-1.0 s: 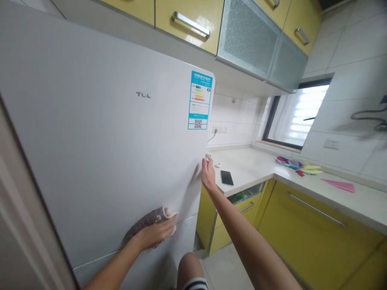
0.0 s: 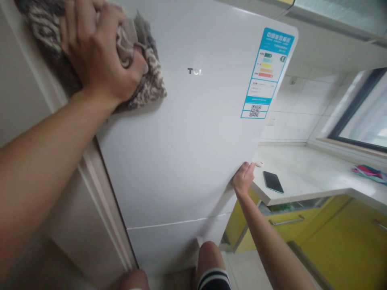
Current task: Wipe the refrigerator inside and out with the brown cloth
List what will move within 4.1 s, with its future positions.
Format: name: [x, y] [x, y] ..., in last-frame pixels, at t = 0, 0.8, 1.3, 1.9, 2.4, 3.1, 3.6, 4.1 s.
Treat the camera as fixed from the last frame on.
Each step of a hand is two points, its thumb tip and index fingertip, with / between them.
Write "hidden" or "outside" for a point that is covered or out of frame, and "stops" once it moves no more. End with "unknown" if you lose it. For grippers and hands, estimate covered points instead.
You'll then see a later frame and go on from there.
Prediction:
brown patterned cloth: [100, 55] [171, 209] [216, 213] [148, 216] [92, 68] [130, 128] [83, 30] [142, 188]
left hand: [144, 63]/[140, 51] [185, 211]/[189, 202] [227, 226]/[232, 229] [157, 222]/[168, 222] [130, 55]/[105, 27] [152, 137]/[160, 122] [134, 24]/outside [158, 194]/[170, 190]

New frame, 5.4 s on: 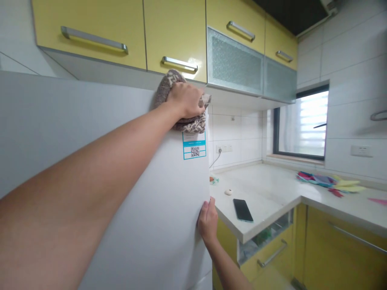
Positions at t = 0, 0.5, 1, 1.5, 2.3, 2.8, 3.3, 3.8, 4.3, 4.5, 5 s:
brown patterned cloth: [184, 103] [187, 133] [185, 123] [158, 101] [9, 138] outside [16, 116] [24, 98] [27, 268] outside [26, 260]
left hand: [204, 106]/[198, 97] [201, 142]/[203, 138] [202, 128]/[204, 116] [187, 95]/[164, 84] [65, 131]/[16, 92] outside/[97, 275] [51, 101]/[32, 76] [42, 86]/[27, 55] [67, 253]/[48, 229] outside [60, 239]/[53, 216]

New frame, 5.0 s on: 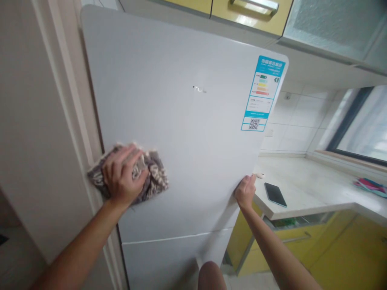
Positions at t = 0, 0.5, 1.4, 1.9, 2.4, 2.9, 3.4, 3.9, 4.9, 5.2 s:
brown patterned cloth: [130, 174] [192, 151] [209, 192] [250, 150] [234, 153] [227, 56] [261, 111] [182, 103] [131, 160] [128, 64]
left hand: [143, 169]/[141, 151] [211, 155]/[218, 139] [223, 195]/[233, 190] [270, 162]/[268, 158] [250, 162]/[255, 155] [267, 54]/[259, 44] [286, 124]/[280, 117] [207, 104]/[213, 83] [147, 152]/[133, 127] [150, 52]/[140, 24]
right hand: [247, 176]/[244, 178] [248, 177]/[244, 175] [247, 178]/[241, 173] [244, 180]/[239, 178] [245, 180]/[239, 182] [248, 180]/[239, 181] [248, 179]/[238, 178] [249, 179]/[241, 184] [249, 180]/[243, 187] [248, 179]/[244, 187]

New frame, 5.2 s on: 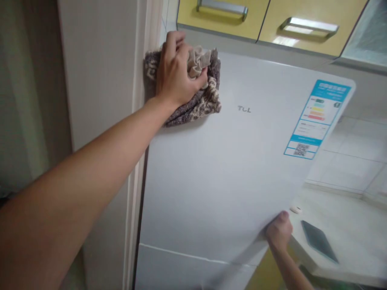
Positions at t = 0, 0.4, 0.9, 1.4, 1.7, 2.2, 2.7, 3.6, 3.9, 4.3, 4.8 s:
brown patterned cloth: [183, 83] [180, 96] [176, 172] [180, 71] [176, 131] [187, 164] [229, 133] [310, 104] [292, 171] [252, 203] [181, 154]
left hand: [205, 74]/[201, 51] [202, 91]/[193, 60] [189, 180]/[194, 155] [198, 61]/[192, 37] [193, 131]/[186, 101] [198, 169]/[212, 150] [247, 146]/[267, 123] [347, 119]/[357, 97] [318, 192]/[316, 181] [273, 219]/[288, 207] [194, 155]/[201, 132]
right hand: [283, 210]/[276, 218] [285, 211]/[272, 213] [287, 212]/[274, 215] [285, 212]/[273, 215] [284, 210]/[271, 214] [284, 211]/[268, 210] [286, 212]/[269, 211] [285, 211]/[268, 210] [282, 211]/[265, 203] [278, 211]/[264, 204] [285, 213]/[266, 206]

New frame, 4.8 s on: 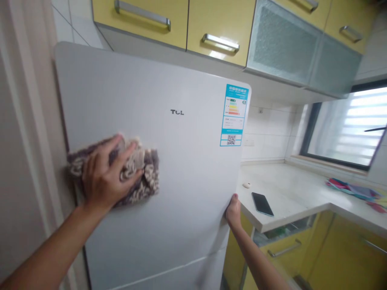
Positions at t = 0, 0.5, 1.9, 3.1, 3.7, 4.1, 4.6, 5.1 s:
brown patterned cloth: [116, 171] [111, 148] [179, 245] [216, 243] [160, 247] [110, 251] [107, 240] [105, 239]
left hand: [138, 166]/[135, 142] [138, 144]/[130, 120] [193, 244]/[201, 238] [234, 250]/[237, 247] unknown

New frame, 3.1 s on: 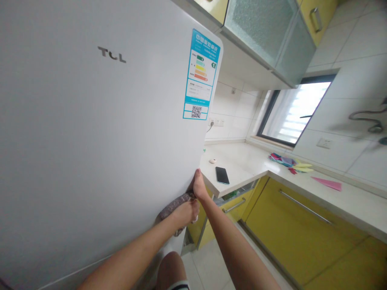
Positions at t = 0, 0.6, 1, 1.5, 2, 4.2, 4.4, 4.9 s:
brown patterned cloth: [180, 212] [116, 228] [32, 249] [20, 239] [20, 238] hidden hidden outside
white upper refrigerator door: [112, 133] [112, 133] [112, 133] [112, 133] [113, 149] outside stops

